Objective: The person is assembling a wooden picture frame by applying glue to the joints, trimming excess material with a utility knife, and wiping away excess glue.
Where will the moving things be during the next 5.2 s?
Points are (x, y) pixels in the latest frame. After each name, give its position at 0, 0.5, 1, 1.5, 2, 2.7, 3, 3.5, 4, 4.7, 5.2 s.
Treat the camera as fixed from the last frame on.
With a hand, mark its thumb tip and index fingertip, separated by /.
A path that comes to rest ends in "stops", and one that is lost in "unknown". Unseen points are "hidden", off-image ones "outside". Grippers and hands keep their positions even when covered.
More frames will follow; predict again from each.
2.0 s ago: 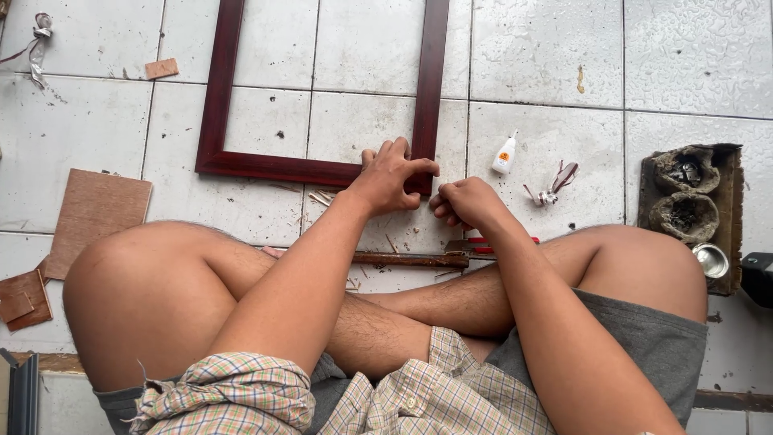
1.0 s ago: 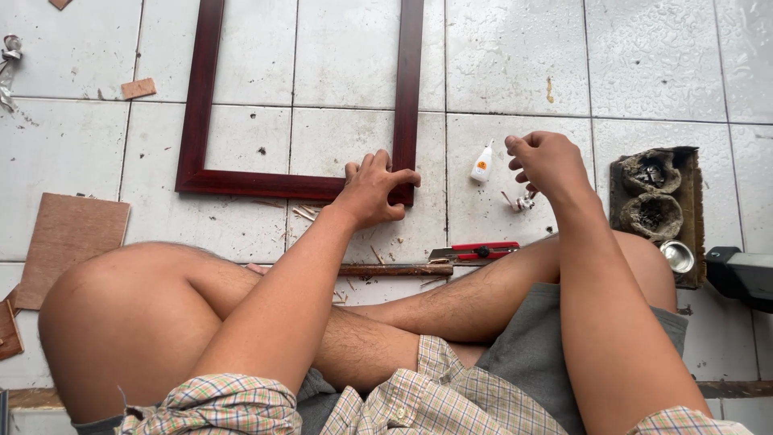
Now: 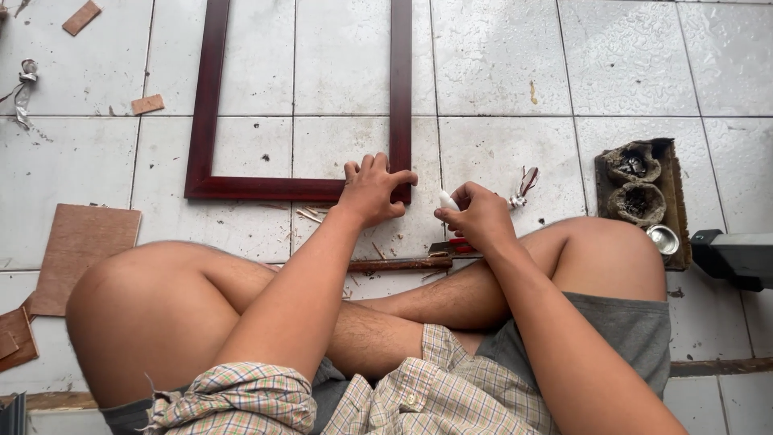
small white glue bottle: (448, 202) (427, 214) (426, 215) (426, 214) (425, 213) (425, 214) (458, 181) (477, 165) (477, 167) (469, 168) (469, 168)
left hand: (397, 205)/(411, 181) (393, 201)/(406, 182) (393, 202)/(407, 182) (394, 201)/(407, 183) (394, 200)/(407, 183) (394, 201)/(407, 184) (394, 201)/(407, 184) (395, 202)/(407, 184) (400, 200)/(406, 183) (374, 137)/(366, 176) (342, 150)/(364, 163)
right hand: (441, 215)/(453, 206) (429, 229)/(439, 221) (427, 228)/(439, 221) (427, 225)/(437, 220) (427, 225)/(437, 219) (429, 224)/(438, 220) (452, 192)/(460, 180) (469, 175)/(482, 161) (472, 180)/(490, 159) (424, 207)/(433, 186) (474, 248)/(468, 226)

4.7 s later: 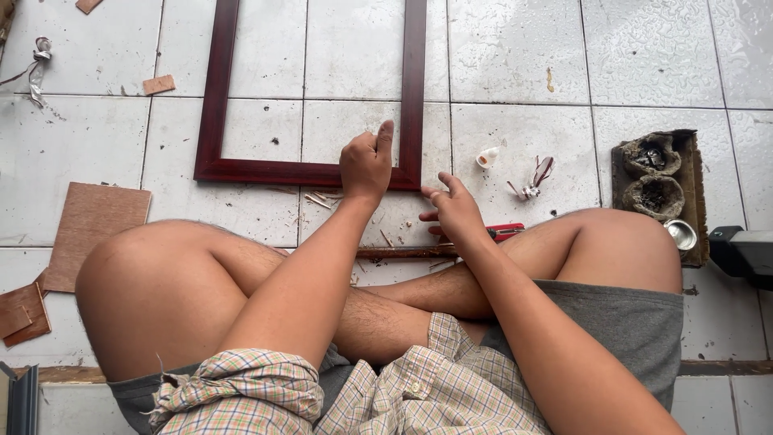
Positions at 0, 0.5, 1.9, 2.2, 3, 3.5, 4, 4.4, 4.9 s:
red utility knife: (498, 232) (463, 241) (413, 235) (357, 215) (350, 185) (354, 180) (345, 191) stops
left hand: (387, 124)/(378, 164) (354, 137)/(376, 150) (412, 175)/(412, 176) (350, 156)/(361, 164) (324, 147)/(333, 154) (327, 146)/(332, 148) (331, 145)/(337, 147) (333, 143)/(340, 147) (337, 141)/(344, 145)
right hand: (436, 196)/(445, 176) (484, 238)/(479, 217) (422, 189)/(406, 197) (402, 230)/(392, 224) (413, 207)/(419, 192) (431, 185)/(438, 182) (428, 184)/(435, 180) stops

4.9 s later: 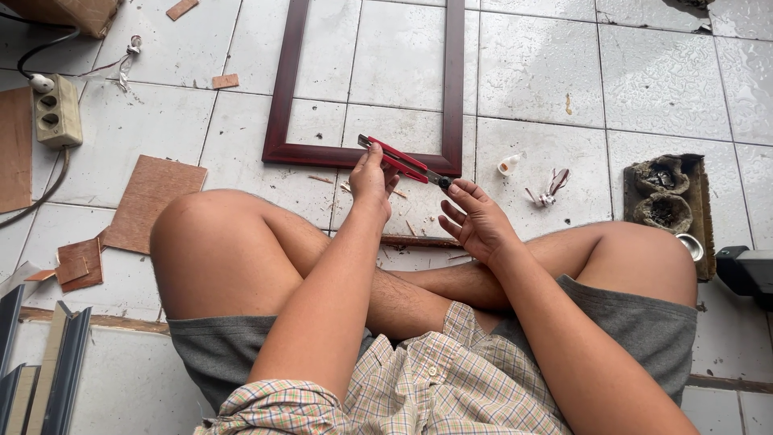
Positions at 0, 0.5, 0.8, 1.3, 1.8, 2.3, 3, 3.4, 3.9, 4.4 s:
red utility knife: (401, 162) (443, 187) (463, 193) (468, 186) (469, 178) (468, 178) (469, 179) (465, 181) (445, 191) (447, 218)
left hand: (374, 146)/(379, 150) (444, 173)/(440, 175) (418, 164)/(413, 162) (429, 195)/(425, 160) stops
right hand: (452, 187)/(457, 184) (428, 199)/(433, 194) (450, 202)/(456, 197) (456, 205)/(460, 206) (460, 204)/(463, 203) (461, 205)/(462, 205) (459, 204)/(460, 208) (445, 211)/(460, 210) (455, 217)/(450, 212) (455, 203)/(449, 192)

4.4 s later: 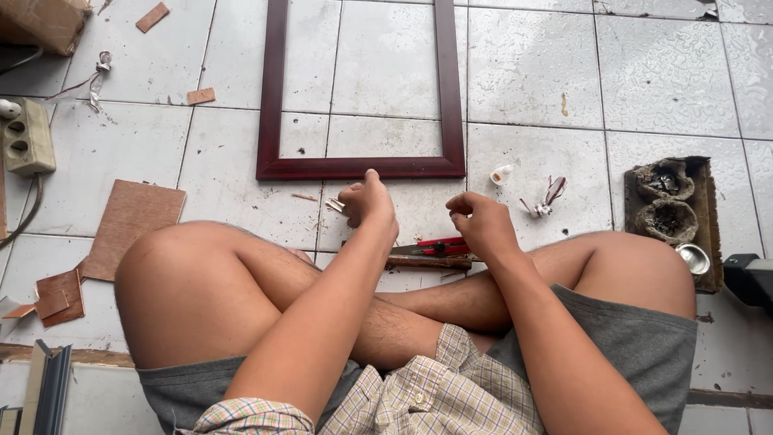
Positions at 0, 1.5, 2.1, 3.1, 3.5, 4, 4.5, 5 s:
dark red wooden picture frame: (361, 80) (304, 118) (276, 115) (321, 103) (317, 102) (329, 96) (328, 100) (325, 101)
left hand: (371, 173)/(360, 188) (160, 132)/(162, 114) (426, 47)/outside (434, 197)/(454, 160) (452, 180)/(451, 175) (374, 181)/(371, 177) (418, 201)/(406, 173) (420, 197)/(416, 176)
right hand: (457, 219)/(450, 207) (447, 219)/(445, 239) (431, 205)/(429, 223) (453, 206)/(453, 223) (479, 193)/(477, 211) (489, 179)/(482, 195) (478, 192)/(468, 165) (471, 187)/(462, 159)

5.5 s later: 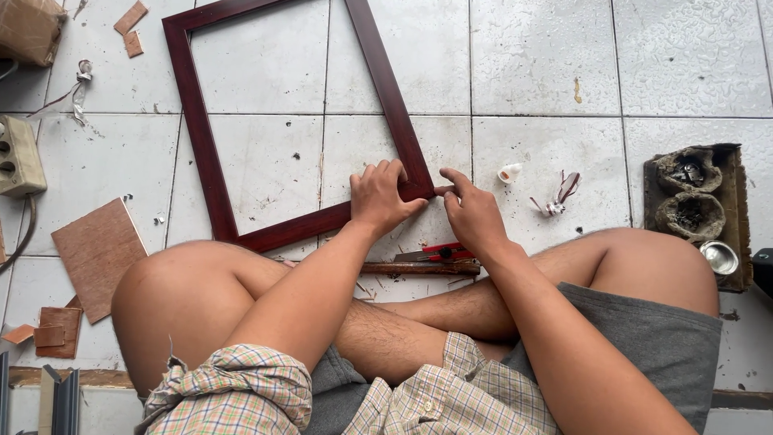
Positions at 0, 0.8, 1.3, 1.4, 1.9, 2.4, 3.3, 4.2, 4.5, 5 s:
dark red wooden picture frame: (296, 111) (292, 112) (291, 112) (290, 111) (285, 114) (281, 109) stops
red utility knife: (440, 254) (440, 254) (440, 254) (440, 254) (427, 251) (470, 215) (442, 226) (441, 226) (434, 226) (466, 220)
left hand: (418, 202)/(402, 181) (421, 202)/(420, 160) (423, 200)/(430, 171) (423, 199)/(431, 171) (426, 189)/(432, 161) (430, 187)/(434, 158) stops
right hand: (451, 197)/(441, 171) (449, 196)/(439, 174) (456, 199)/(453, 178) (458, 203)/(456, 182) (446, 263)/(441, 244) (459, 213)/(473, 219) (433, 221)/(443, 235) (432, 220)/(437, 240) (425, 222)/(425, 253) (458, 215)/(467, 214)

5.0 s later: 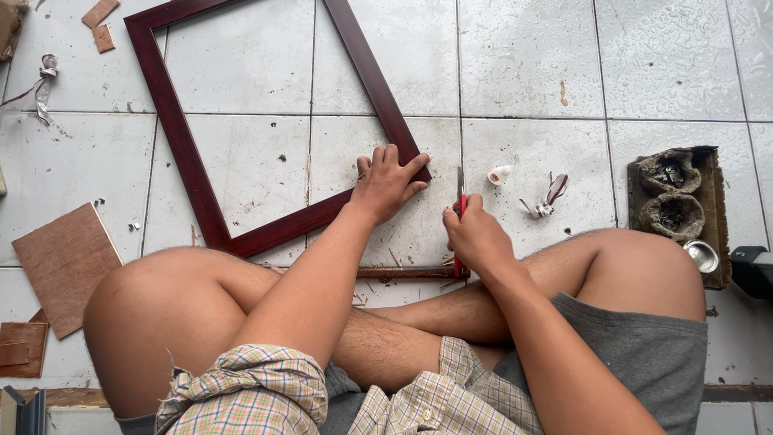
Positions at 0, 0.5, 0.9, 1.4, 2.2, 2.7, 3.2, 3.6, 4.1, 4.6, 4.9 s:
small white glue bottle: (499, 175) (499, 175) (499, 175) (499, 175) (499, 175) (499, 175) (499, 175) (499, 175) (499, 175) (499, 175) (469, 186)
red utility knife: (460, 217) (443, 250) stops
left hand: (423, 181)/(427, 153) (420, 184)/(421, 156) (416, 189)/(421, 160) (415, 190)/(422, 158) (414, 191)/(421, 162) stops
right hand: (453, 213)/(460, 212) (446, 221)/(442, 199) (445, 204)/(440, 183) (439, 202)/(442, 172) (442, 198)/(446, 170) (440, 199)/(444, 170) (437, 201)/(441, 170) (436, 201)/(439, 169) (563, 142)/(546, 164) (494, 182)/(496, 171) (465, 200)/(466, 184)

